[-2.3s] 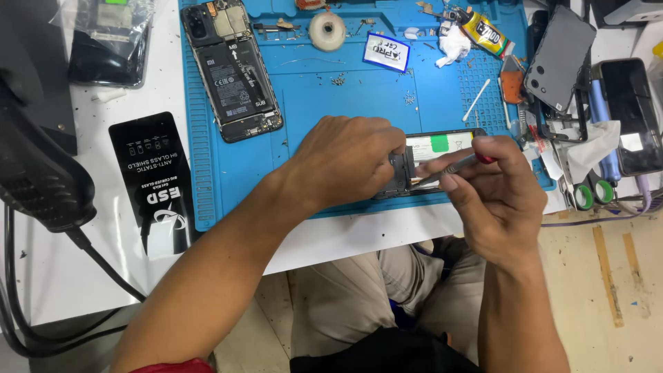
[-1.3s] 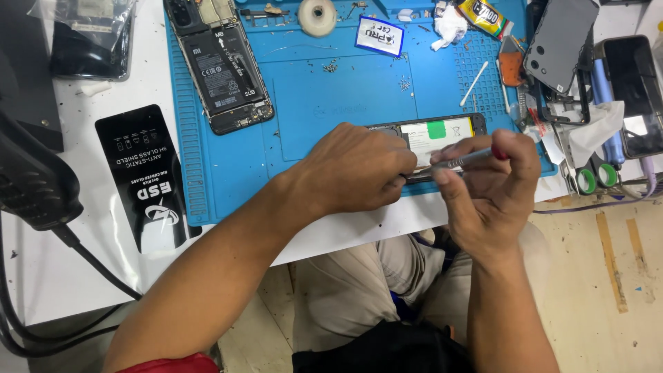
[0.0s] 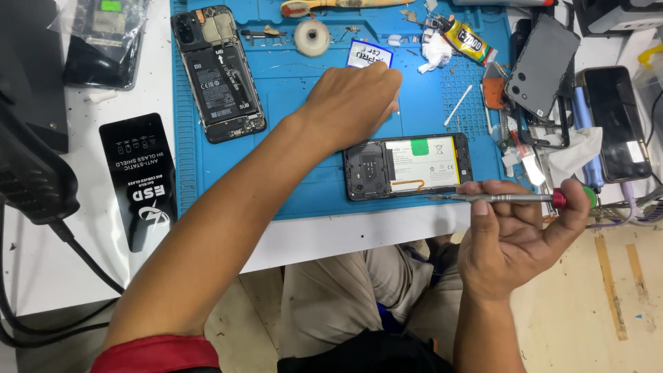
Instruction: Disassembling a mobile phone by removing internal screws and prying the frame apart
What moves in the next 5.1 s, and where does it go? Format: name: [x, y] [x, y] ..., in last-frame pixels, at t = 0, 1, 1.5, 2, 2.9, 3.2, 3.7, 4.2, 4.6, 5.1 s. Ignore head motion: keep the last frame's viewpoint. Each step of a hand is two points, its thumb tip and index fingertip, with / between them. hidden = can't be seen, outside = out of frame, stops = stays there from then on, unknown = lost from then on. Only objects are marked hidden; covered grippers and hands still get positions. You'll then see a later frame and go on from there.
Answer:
black smartphone with cracked screen and exposed white battery: [406, 167] [406, 167] [399, 155] [400, 153] [405, 168] [403, 169] [404, 165] [406, 163] [410, 169] [410, 169]
silver screwdriver with red cap: [499, 198] [404, 182] [376, 174] [371, 180] [377, 176] [377, 176] [383, 177] [424, 184] [531, 211] [554, 218]
left hand: [392, 106]/[380, 99] [352, 123]/[347, 119] [353, 129]/[345, 125] [349, 161]/[336, 147] [344, 201]/[358, 161] [341, 199]/[358, 154] [338, 193]/[342, 196] [339, 192]/[334, 201] [350, 190]/[338, 188] [397, 102]/[380, 96]
right hand: [483, 201]/[569, 186] [388, 192]/[437, 163] [362, 190]/[392, 153] [363, 198]/[374, 178] [362, 191]/[391, 153] [364, 190]/[397, 152] [365, 193]/[406, 156] [409, 194]/[476, 165] [517, 213]/[612, 209] [538, 218]/[635, 214]

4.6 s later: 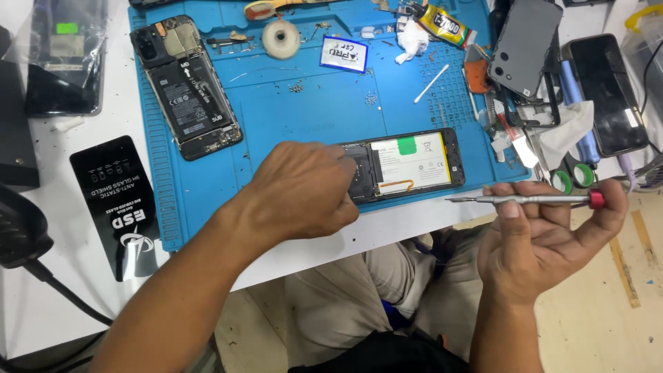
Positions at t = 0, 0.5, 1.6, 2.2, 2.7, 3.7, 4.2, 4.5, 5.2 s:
black smartphone with cracked screen and exposed white battery: [398, 166] [398, 166] [408, 167] [413, 146] [406, 166] [403, 110] [437, 133] [437, 153] [403, 132]
silver screwdriver with red cap: [526, 199] [549, 204] [502, 153] [480, 139] stops
left hand: [337, 196]/[324, 194] [377, 98]/[359, 93] [392, 214]/[383, 150] [394, 193]/[381, 132] [385, 139]/[388, 143] [385, 130]/[413, 88] [378, 184]/[422, 108] [377, 200]/[418, 122] [394, 113]/[394, 116]
right hand: [512, 202]/[610, 190] [534, 206]/[635, 194] [497, 156]/[500, 134] [470, 169]/[467, 115] [448, 159]/[431, 158] [467, 140]/[466, 113] [555, 91]/[454, 138] [497, 118]/[475, 148] [400, 204]/[392, 219]

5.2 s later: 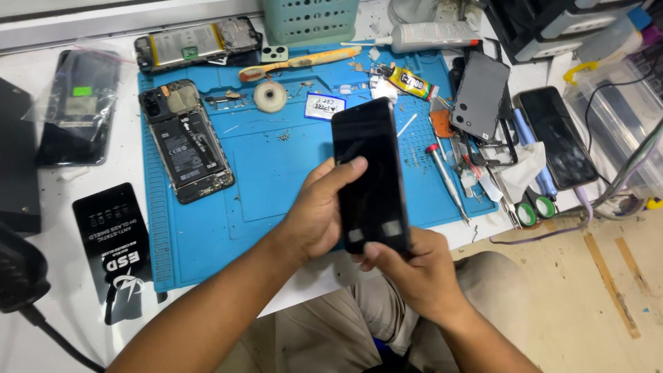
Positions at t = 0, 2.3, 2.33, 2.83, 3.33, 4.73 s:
black smartphone with cracked screen and exposed white battery: [371, 178] [359, 197] [359, 197] [360, 196] [359, 191] [365, 197]
left hand: [361, 162]/[363, 164] [366, 187]/[366, 172] [366, 187]/[366, 172] [365, 185]/[365, 172] [367, 182]/[370, 170] [375, 194]/[379, 183]

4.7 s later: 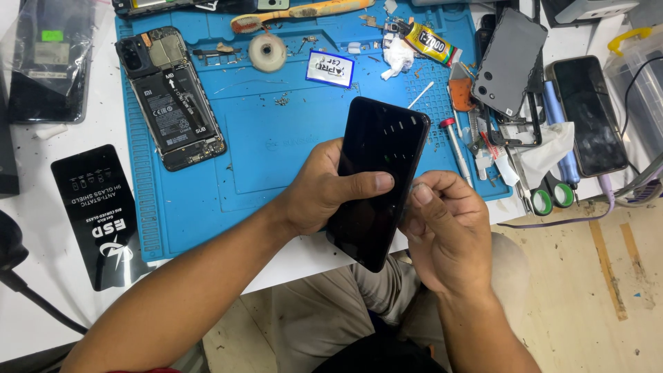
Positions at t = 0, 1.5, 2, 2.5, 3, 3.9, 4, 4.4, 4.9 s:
black smartphone with cracked screen and exposed white battery: [375, 181] [375, 189] [378, 186] [381, 187] [380, 214] [370, 152] [369, 154] [384, 154] [386, 153]
left hand: [388, 179]/[393, 165] [403, 191]/[390, 183] [391, 184]/[396, 168] [398, 185]/[387, 175] [405, 210]/[390, 207] [353, 126]/[379, 143] [350, 127]/[387, 154] [357, 124]/[398, 169] [359, 128]/[410, 178]
right hand: [419, 191]/[419, 189] [411, 194]/[425, 180] [419, 198]/[417, 202] [420, 199]/[413, 203] [434, 176]/[428, 178] [349, 228]/[391, 213] [348, 227]/[389, 215] [370, 217]/[399, 199] [380, 214]/[407, 196]

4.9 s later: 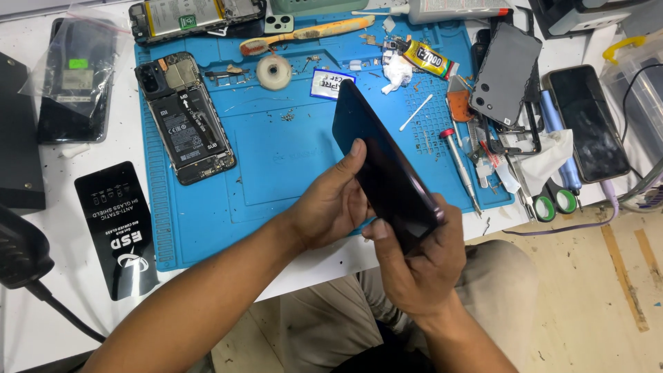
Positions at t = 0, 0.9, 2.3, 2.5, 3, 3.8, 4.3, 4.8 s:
black smartphone with cracked screen and exposed white battery: [387, 168] [368, 161] [344, 143] [346, 145] [347, 146] [351, 152] [351, 151] [344, 139]
orange-handled pry blade: [458, 102] [458, 102] [475, 126] [460, 183] [430, 232] [417, 232] [414, 222] [408, 194]
left hand: [361, 145]/[412, 192] [384, 187]/[414, 178] [373, 174]/[375, 147] [378, 175]/[376, 157] [379, 183]/[382, 165] [381, 191]/[385, 168] [384, 187]/[374, 174] [378, 166]/[374, 157]
right hand: [383, 226]/[408, 209] [362, 224]/[390, 192] [487, 125]/[466, 134] [465, 187]/[454, 185] [418, 231]/[412, 214] [412, 234]/[406, 220] [412, 228]/[409, 209] [422, 201]/[409, 182]

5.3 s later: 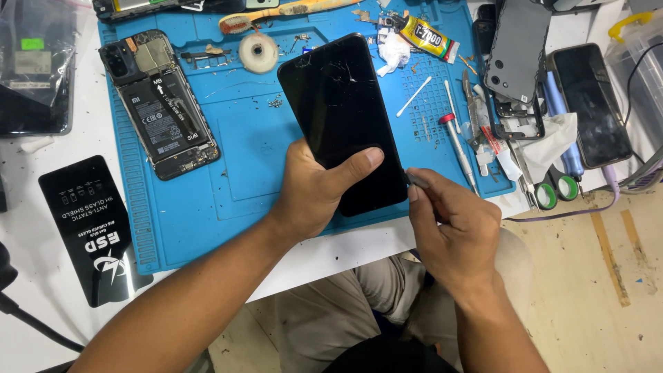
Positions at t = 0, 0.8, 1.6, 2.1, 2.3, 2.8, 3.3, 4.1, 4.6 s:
black smartphone with cracked screen and exposed white battery: [344, 125] [345, 128] [351, 133] [360, 139] [363, 142] [365, 144] [361, 141] [316, 116] [323, 118]
orange-handled pry blade: [418, 182] [458, 62] [451, 77] [451, 77] [451, 77] [451, 77] [451, 77] [451, 77] hidden
SIM tray with red and white card: hidden hidden hidden [407, 191] [409, 194] [411, 195] [413, 197] [383, 97] hidden
left hand: [378, 152]/[370, 148] [376, 152]/[371, 139] [382, 157]/[362, 160] [388, 163]/[369, 168] [389, 165]/[365, 171] [390, 167]/[375, 164] [386, 163]/[380, 155] [352, 131]/[340, 124] [349, 134]/[347, 112]
right hand: [415, 189]/[412, 170] [456, 63]/[469, 47] [415, 193]/[418, 196] [416, 194]/[411, 189] [424, 201]/[416, 189] [414, 204]/[405, 191] [431, 192]/[411, 186] [401, 98]/[403, 91] [390, 74]/[392, 78]

